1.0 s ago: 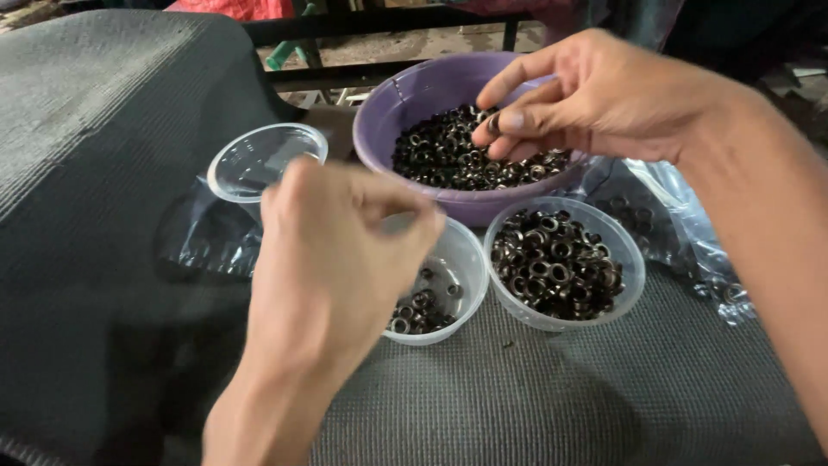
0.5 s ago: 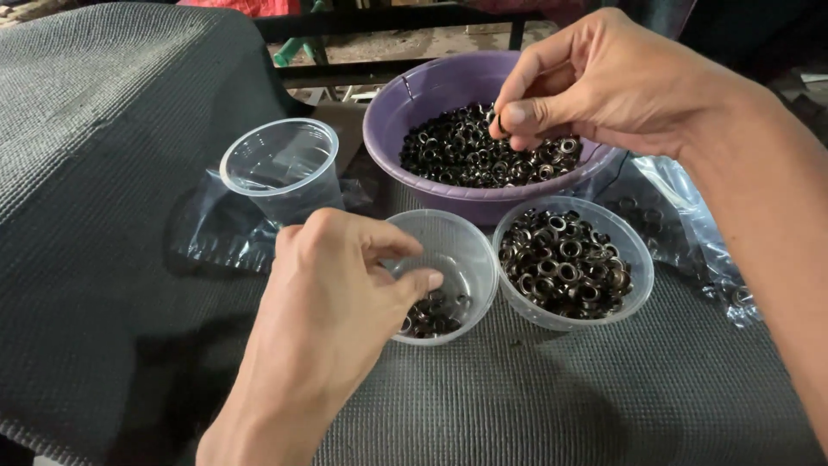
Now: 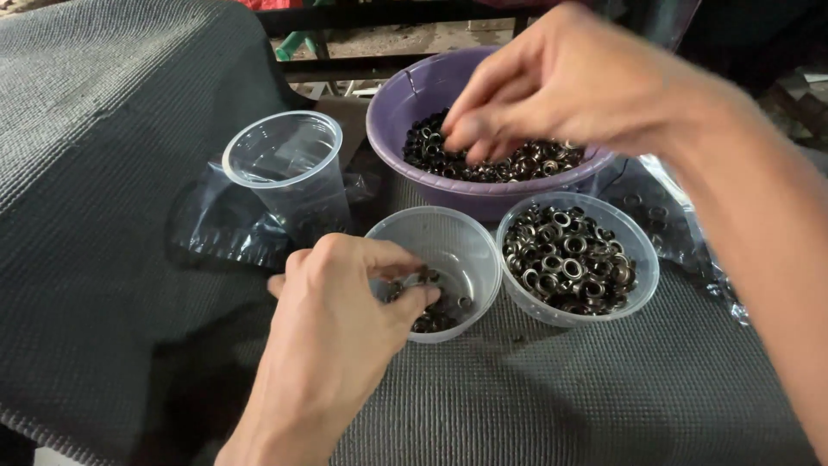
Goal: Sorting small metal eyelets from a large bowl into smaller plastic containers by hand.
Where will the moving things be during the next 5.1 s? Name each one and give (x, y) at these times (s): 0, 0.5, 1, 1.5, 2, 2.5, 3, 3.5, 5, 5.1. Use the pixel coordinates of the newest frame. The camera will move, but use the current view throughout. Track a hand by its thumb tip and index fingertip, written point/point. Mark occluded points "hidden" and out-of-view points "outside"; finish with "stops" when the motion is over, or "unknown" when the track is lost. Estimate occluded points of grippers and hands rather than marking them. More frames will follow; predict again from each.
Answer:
dark metal eyelet with shiny rim: hidden hidden hidden (489, 104) (494, 109) (492, 96) (500, 98) (503, 93) (498, 113) (499, 113)
left hand: (434, 291)/(427, 270) (453, 234)/(447, 213) (464, 179)/(468, 196) (529, 117)/(498, 128) (493, 114)/(484, 97) (483, 115)/(479, 107) (466, 121)/(444, 75) (484, 120)/(465, 83) (493, 125)/(477, 123) (496, 122)/(477, 106)
right hand: (466, 153)/(448, 141) (475, 187)/(470, 188) (495, 152)/(485, 144) (500, 98)/(493, 94) (501, 92)/(492, 78) (502, 101)/(495, 79) (512, 103)/(497, 76) (513, 99)/(505, 77) (504, 117)/(498, 98) (503, 118)/(496, 100)

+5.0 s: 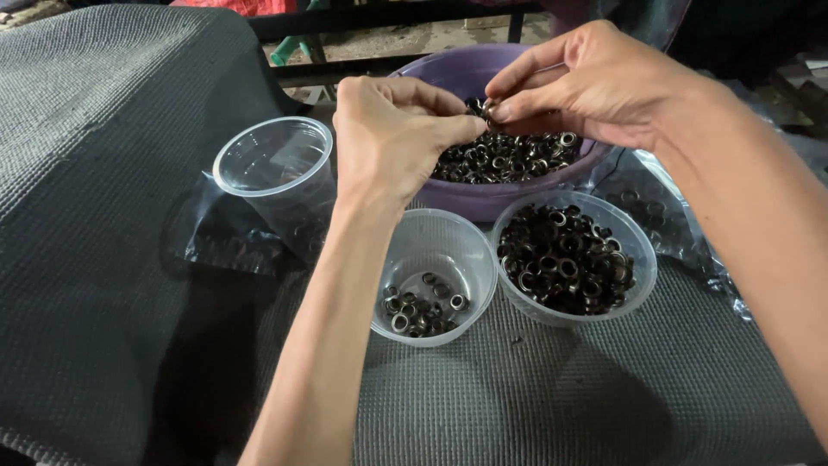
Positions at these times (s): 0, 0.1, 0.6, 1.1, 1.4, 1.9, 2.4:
dark metal eyelet with shiny rim: (490, 113) (491, 112) (485, 107) (437, 161) (448, 189) (463, 175) hidden
small black metal eyelet: (474, 107) (472, 107) (445, 113) hidden hidden hidden hidden
left hand: (484, 125)/(468, 124) (487, 122)/(467, 107) (456, 128)/(443, 99) (418, 226)/(405, 187) (419, 207)/(408, 183) (435, 209)/(427, 190) (339, 205)/(401, 234)
right hand: (496, 116)/(489, 97) (495, 117)/(488, 100) (488, 115)/(485, 97) (457, 171)/(443, 138) (458, 188)/(443, 149) (455, 204)/(446, 151) (415, 279)/(395, 246)

